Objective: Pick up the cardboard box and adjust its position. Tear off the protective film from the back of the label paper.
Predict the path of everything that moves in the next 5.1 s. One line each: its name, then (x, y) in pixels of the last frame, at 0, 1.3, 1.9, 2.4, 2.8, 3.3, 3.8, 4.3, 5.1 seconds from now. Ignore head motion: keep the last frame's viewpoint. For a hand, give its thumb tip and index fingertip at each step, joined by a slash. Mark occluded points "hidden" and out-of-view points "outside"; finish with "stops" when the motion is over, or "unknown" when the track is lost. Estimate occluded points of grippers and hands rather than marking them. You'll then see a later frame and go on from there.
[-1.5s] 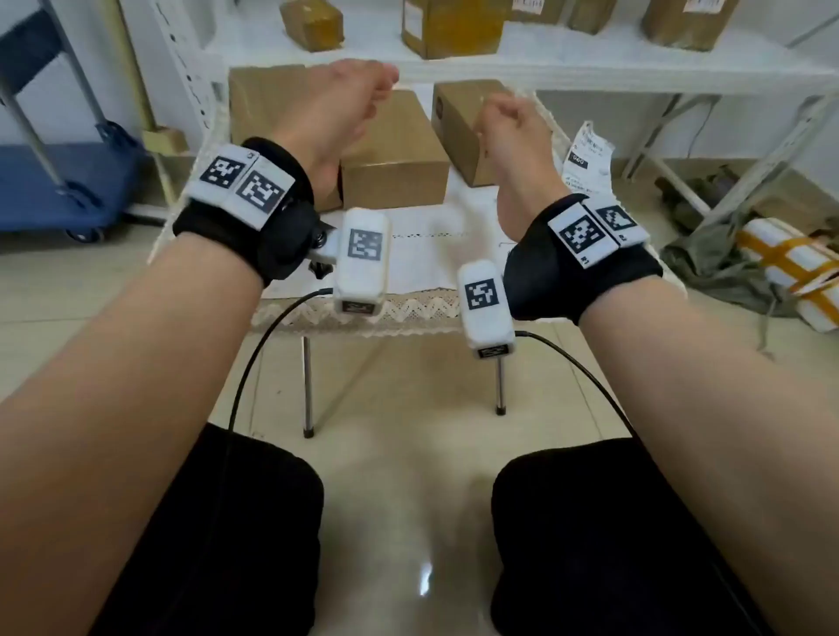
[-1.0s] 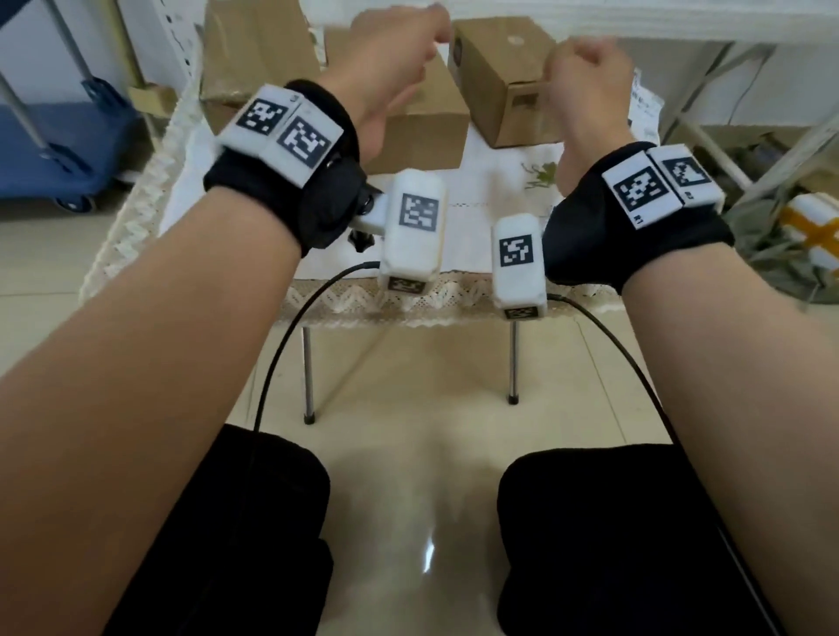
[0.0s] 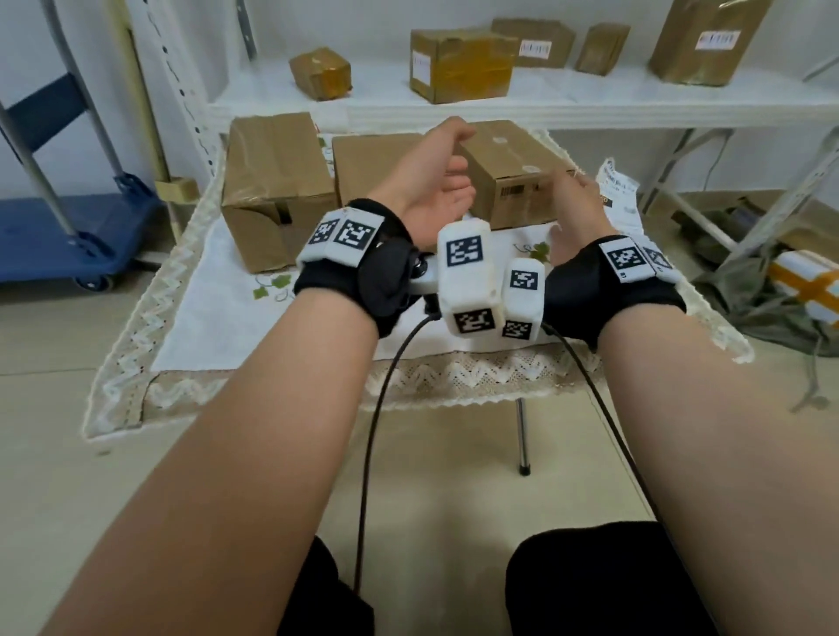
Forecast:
small cardboard box with barcode and printed tape: (514, 172) (536, 146) (560, 159) (522, 211) (474, 310) (481, 296) stops
white shipping label: hidden hidden hidden hidden hidden hidden (623, 301) (612, 297) (600, 309)
left hand: (479, 140)/(467, 178) (428, 146)/(438, 191) (398, 161)/(411, 200) (435, 152)/(435, 180) (430, 253)/(429, 258) (401, 219)/(375, 204) (571, 165)/(561, 175) (649, 272)/(650, 260) (607, 266)/(609, 254)
right hand: (545, 179)/(564, 175) (594, 126)/(563, 148) (578, 124)/(564, 148) (547, 183)/(550, 201) (511, 244)/(514, 269) (515, 222)/(505, 229) (648, 228)/(646, 223) (636, 287)/(619, 269) (608, 255)/(595, 248)

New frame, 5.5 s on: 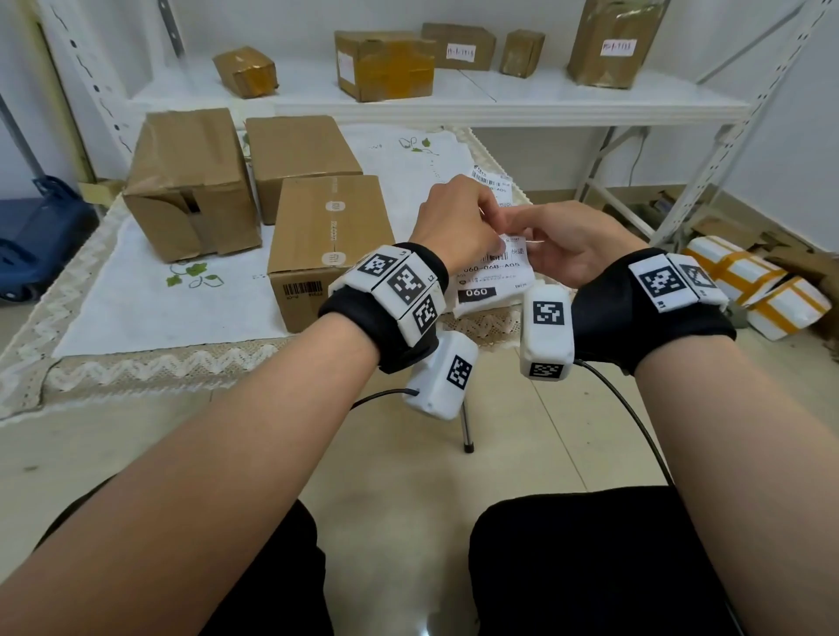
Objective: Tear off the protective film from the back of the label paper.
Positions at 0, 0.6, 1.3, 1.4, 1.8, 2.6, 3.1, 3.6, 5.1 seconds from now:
white shipping label: (494, 275) (498, 293) (500, 283) (500, 283) (495, 289) (503, 297) (500, 297) (503, 287) (510, 261)
left hand: (498, 249)/(501, 234) (500, 246)/(501, 235) (512, 230)/(507, 230) (510, 232)/(506, 233) (503, 232)/(496, 230) (490, 257)/(488, 260) (483, 247)/(486, 248) (493, 247)/(493, 244) (494, 234)/(489, 224)
right hand: (492, 230)/(485, 223) (489, 231)/(490, 225) (515, 240)/(495, 213) (516, 243)/(500, 217) (497, 238)/(496, 234) (513, 248)/(507, 244) (483, 257)/(481, 260) (497, 244)/(497, 245) (506, 233)/(483, 216)

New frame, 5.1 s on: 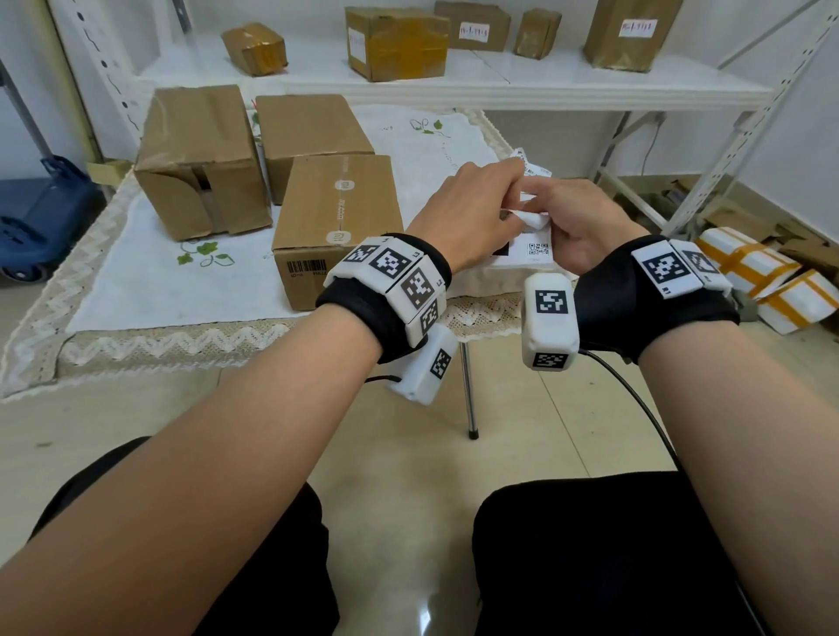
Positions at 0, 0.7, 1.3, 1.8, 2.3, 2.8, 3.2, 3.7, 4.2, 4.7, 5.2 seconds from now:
white shipping label: (524, 244) (502, 263) (507, 255) (507, 245) (510, 250) (510, 241) (514, 237) stops
left hand: (509, 216)/(504, 206) (510, 209)/(505, 205) (493, 211)/(504, 203) (493, 194)/(504, 177) (500, 203)/(496, 198) (469, 195)/(495, 186) (476, 195)/(501, 187) (487, 201)/(502, 166) (494, 202)/(503, 199) (491, 198)/(491, 199) (497, 207)/(494, 213)
right hand: (520, 217)/(497, 198) (513, 220)/(494, 192) (516, 204)/(505, 188) (507, 205)/(503, 179) (509, 208)/(508, 182) (492, 199)/(491, 189) (497, 199)/(497, 184) (492, 186)/(501, 178) (497, 210)/(496, 185) (497, 198)/(503, 175) (508, 208)/(509, 175)

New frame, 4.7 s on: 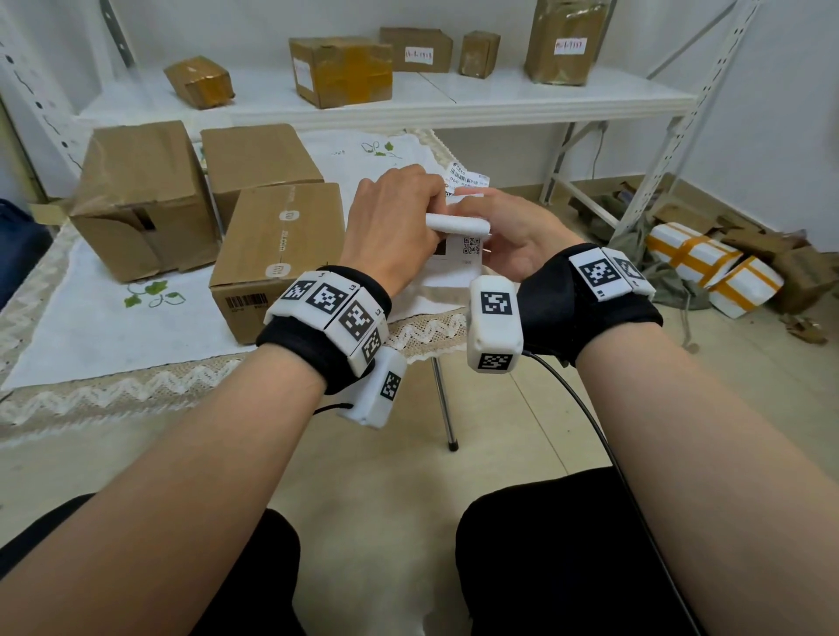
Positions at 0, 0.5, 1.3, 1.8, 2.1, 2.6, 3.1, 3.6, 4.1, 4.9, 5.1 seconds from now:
left hand: (437, 218)/(436, 220) (443, 226)/(440, 233) (445, 216)/(432, 203) (462, 203)/(450, 194) (442, 205)/(429, 216) (430, 248)/(439, 241) (426, 229)/(436, 213) (439, 231)/(443, 223) (453, 239)/(448, 206) (466, 244)/(470, 236) (459, 239)/(468, 230)
right hand: (444, 217)/(448, 195) (456, 226)/(455, 194) (458, 209)/(456, 194) (454, 228)/(454, 201) (462, 228)/(459, 200) (465, 228)/(469, 199) (458, 224)/(462, 215) (462, 244)/(458, 213) (479, 237)/(459, 211) (459, 240)/(459, 208) (459, 238)/(463, 207)

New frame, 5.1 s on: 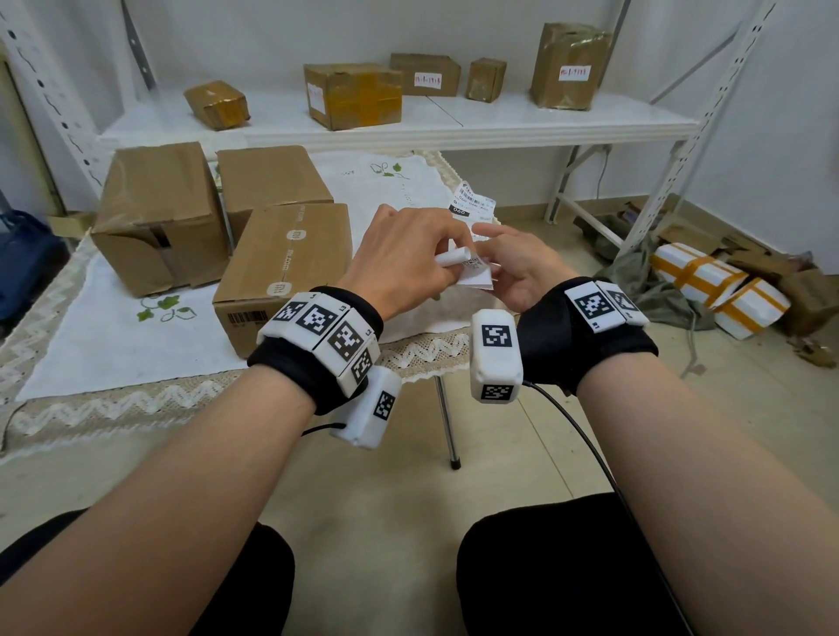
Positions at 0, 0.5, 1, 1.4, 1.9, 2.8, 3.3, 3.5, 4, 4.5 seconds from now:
white shipping label: (467, 266) (451, 257) (458, 258) (453, 257) (450, 257) (451, 244) (438, 236) (434, 233) (439, 252) (440, 251)
left hand: (463, 260)/(472, 251) (451, 249)/(454, 242) (458, 251)/(462, 245) (452, 253)/(458, 240) (452, 261)/(449, 253) (457, 260)/(461, 245) (445, 241)/(444, 217) (437, 244)/(439, 212) (427, 266)/(446, 226) (427, 266)/(448, 224)
right hand: (464, 258)/(468, 228) (457, 253)/(454, 230) (459, 256)/(463, 230) (453, 248)/(455, 233) (457, 263)/(464, 235) (480, 282)/(470, 244) (476, 289)/(461, 249) (475, 288)/(462, 250) (432, 269)/(429, 255) (439, 279)/(434, 253)

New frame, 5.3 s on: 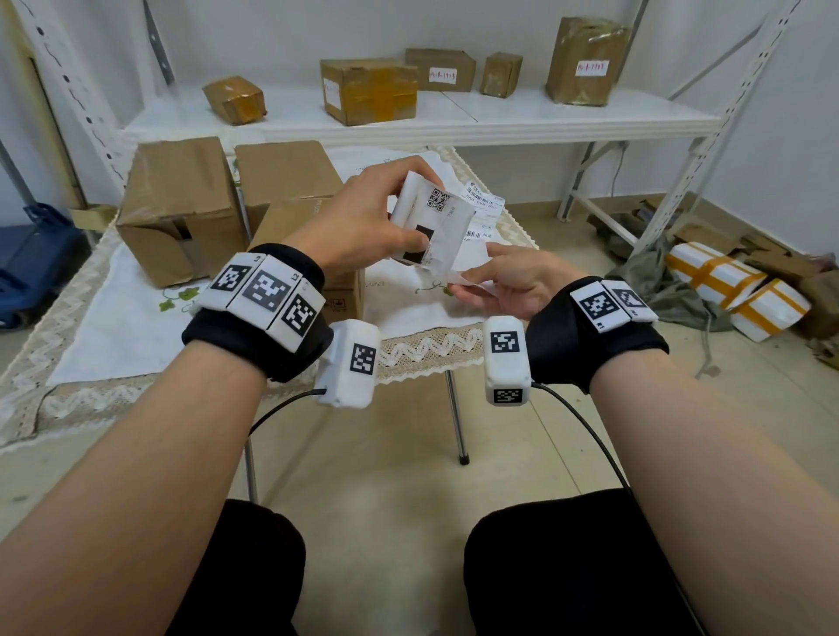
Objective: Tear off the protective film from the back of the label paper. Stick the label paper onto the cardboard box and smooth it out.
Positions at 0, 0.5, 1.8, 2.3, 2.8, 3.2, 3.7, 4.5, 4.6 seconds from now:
white shipping label: (431, 226) (389, 201) (342, 173) (275, 171) (299, 202) (283, 195) (287, 217) stops
translucent white label backing film: (434, 281) (449, 276) (453, 189) (453, 189) (453, 189) hidden hidden hidden hidden
left hand: (428, 240)/(437, 195) (391, 215)/(392, 158) (326, 185)/(306, 157) (262, 175)/(265, 171) (283, 206)/(277, 204) (286, 190)/(269, 192) (261, 178)/(259, 182) (265, 193)/(265, 193) (265, 194)/(264, 195)
right hand: (456, 286)/(451, 260) (451, 305)/(446, 264) (426, 181)/(418, 185) (336, 190)/(330, 189) (354, 180)/(331, 182) (310, 163)/(311, 167) (318, 233)/(326, 204) (306, 221)/(313, 234) (310, 235)/(311, 232)

